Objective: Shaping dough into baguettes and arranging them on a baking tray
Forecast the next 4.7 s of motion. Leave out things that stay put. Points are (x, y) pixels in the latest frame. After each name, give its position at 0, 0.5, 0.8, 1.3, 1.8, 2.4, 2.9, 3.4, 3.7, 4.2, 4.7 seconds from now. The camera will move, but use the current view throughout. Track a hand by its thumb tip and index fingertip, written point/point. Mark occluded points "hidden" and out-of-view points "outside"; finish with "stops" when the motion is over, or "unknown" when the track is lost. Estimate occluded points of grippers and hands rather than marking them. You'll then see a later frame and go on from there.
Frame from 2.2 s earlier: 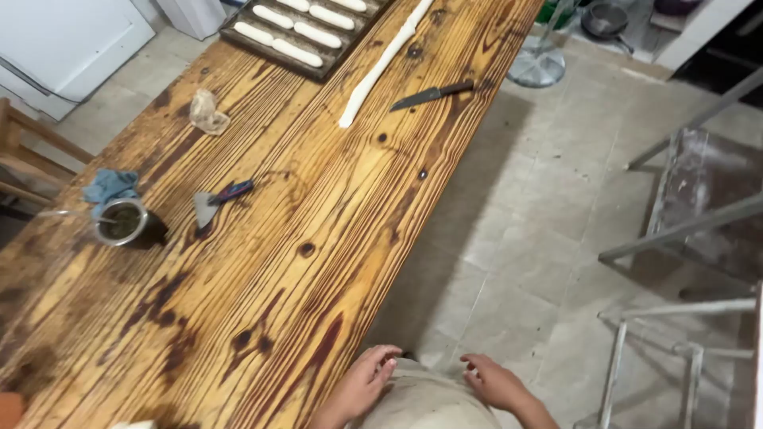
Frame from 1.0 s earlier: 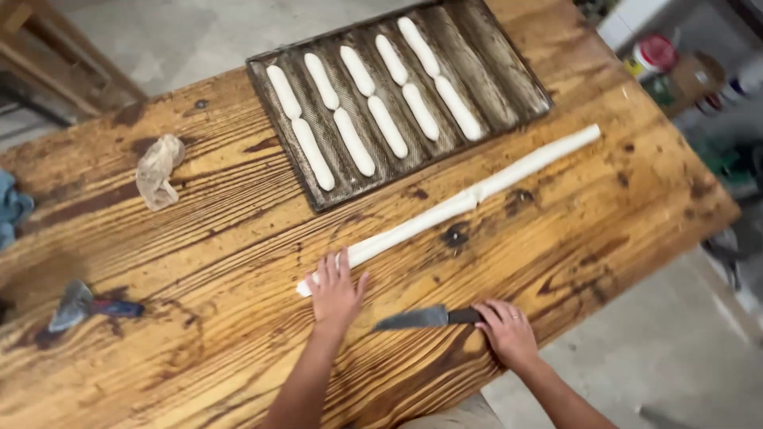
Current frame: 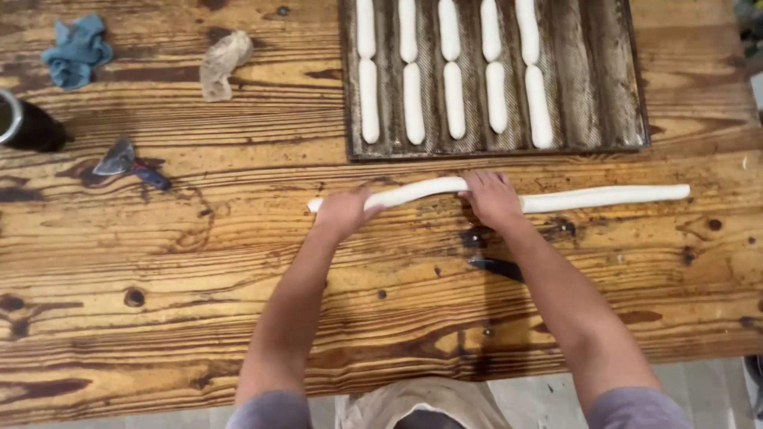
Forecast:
white dough roll: (415, 191) (331, 293) (327, 252) (327, 266) (328, 282) (339, 313) (331, 285) (317, 269) (328, 300) (324, 310) (302, 347)
left hand: (384, 209)/(367, 205) (356, 332)/(346, 292) (334, 224)/(318, 190) (271, 255)/(250, 224) (238, 291)/(226, 259) (274, 340)/(256, 306) (369, 298)/(356, 255) (292, 247)/(270, 219) (277, 316)/(258, 283) (246, 337)/(218, 316) (208, 389)/(203, 358)
right hand: (462, 195)/(464, 177) (352, 325)/(349, 292) (333, 225)/(340, 188) (381, 233)/(401, 198) (414, 251)/(425, 213) (415, 290)/(432, 253) (383, 275)/(385, 239) (393, 246)/(413, 211) (419, 283)/(438, 249) (423, 303)/(433, 268) (445, 334)/(434, 308)

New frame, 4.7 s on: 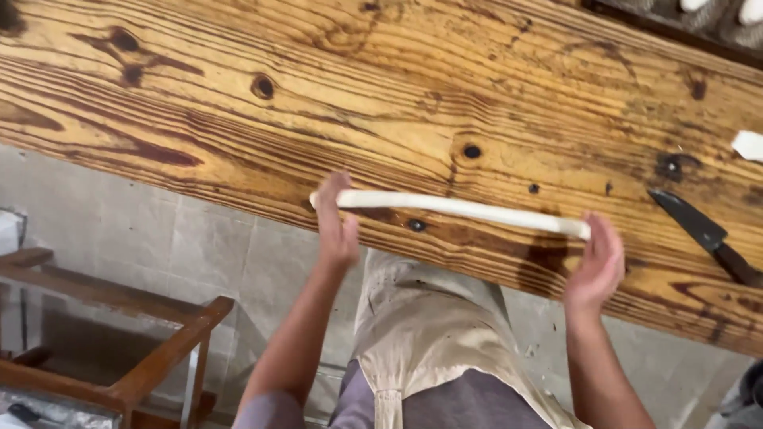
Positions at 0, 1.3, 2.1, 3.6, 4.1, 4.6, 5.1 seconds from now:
white dough roll: (458, 209) (466, 212) (470, 200) (469, 158) (463, 178) (461, 154) (455, 145)
left hand: (347, 214)/(344, 180) (356, 212)/(350, 164) (363, 185)/(370, 150) (378, 128)/(390, 106) (383, 193)/(385, 169) (368, 200)/(367, 169) (353, 203)/(361, 174)
right hand: (617, 253)/(603, 222) (607, 217)/(586, 183) (597, 225)/(599, 193) (586, 182)/(578, 163) (542, 229)/(544, 200) (461, 132)/(459, 97) (445, 141)/(444, 107)

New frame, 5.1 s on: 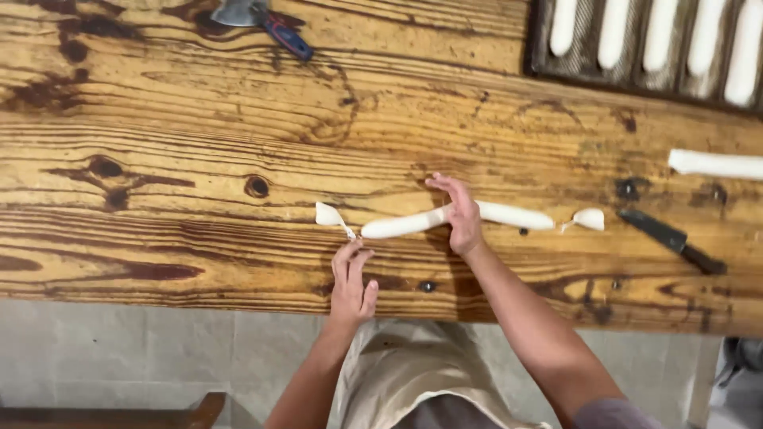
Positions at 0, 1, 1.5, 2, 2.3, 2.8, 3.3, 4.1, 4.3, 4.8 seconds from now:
white dough roll: (455, 212) (448, 175) (444, 181) (444, 171) (439, 183) (435, 252) (435, 245) (403, 248) (401, 249) (401, 254)
short white dough roll: hidden hidden hidden hidden hidden hidden hidden (506, 252) (508, 248) (504, 228)
left hand: (373, 284)/(373, 253) (370, 285)/(371, 253) (414, 210)/(401, 172) (422, 180)/(412, 143) (421, 215)/(413, 179) (402, 280)/(410, 251) (434, 260)/(433, 230) (380, 267)/(372, 240) (374, 273)/(373, 243) (379, 266)/(381, 237)
right hand: (448, 211)/(437, 179) (460, 131)/(449, 103) (453, 150)/(440, 125) (443, 149)/(441, 124) (469, 202)/(482, 168) (482, 273)/(479, 246) (466, 265)/(466, 233) (454, 191)/(446, 166) (458, 267)/(438, 239) (443, 241)/(430, 213)

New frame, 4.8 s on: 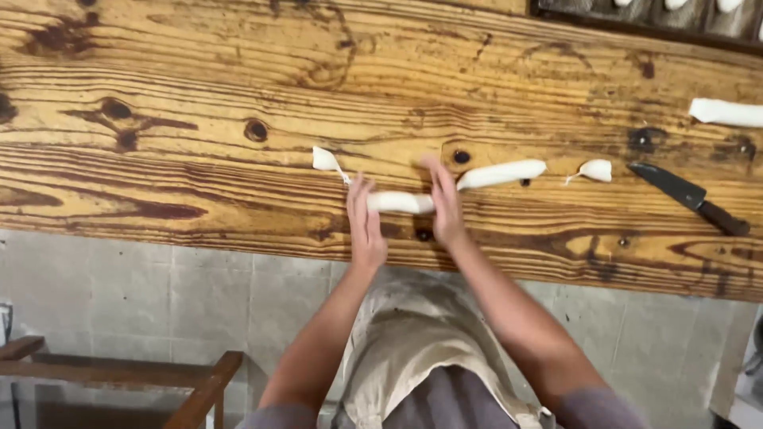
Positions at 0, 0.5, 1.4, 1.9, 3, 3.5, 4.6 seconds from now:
white dough roll: (398, 203) (391, 187) (394, 169) (394, 169) (409, 249) (711, 172) outside
short white dough roll: (503, 173) (503, 173) (494, 196) (507, 194) (485, 209) outside hidden
left hand: (372, 207)/(375, 180) (386, 192)/(382, 157) (462, 203)/(482, 182) (503, 190)/(508, 153) (420, 260)/(420, 237) (747, 171)/(723, 149) outside
right hand: (437, 185)/(426, 159) (403, 177)/(402, 142) (515, 208)/(517, 187) (510, 192)/(518, 162) (491, 195)/(476, 193) outside outside

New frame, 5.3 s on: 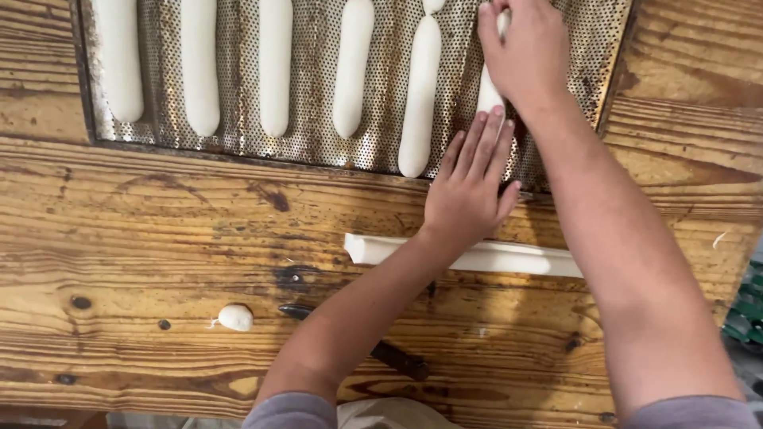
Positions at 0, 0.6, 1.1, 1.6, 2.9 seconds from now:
white dough roll: (491, 77) (487, 102) (495, 78) (521, 82) (488, 99)
left hand: (520, 178)/(510, 122) (518, 217)/(515, 157) (491, 208)/(496, 175) (525, 129)/(495, 70) (497, 193)/(489, 131)
right hand: (488, 4)/(495, 20) outside (548, 40)/(552, 8) (517, 59)/(549, 13) (501, 8)/outside

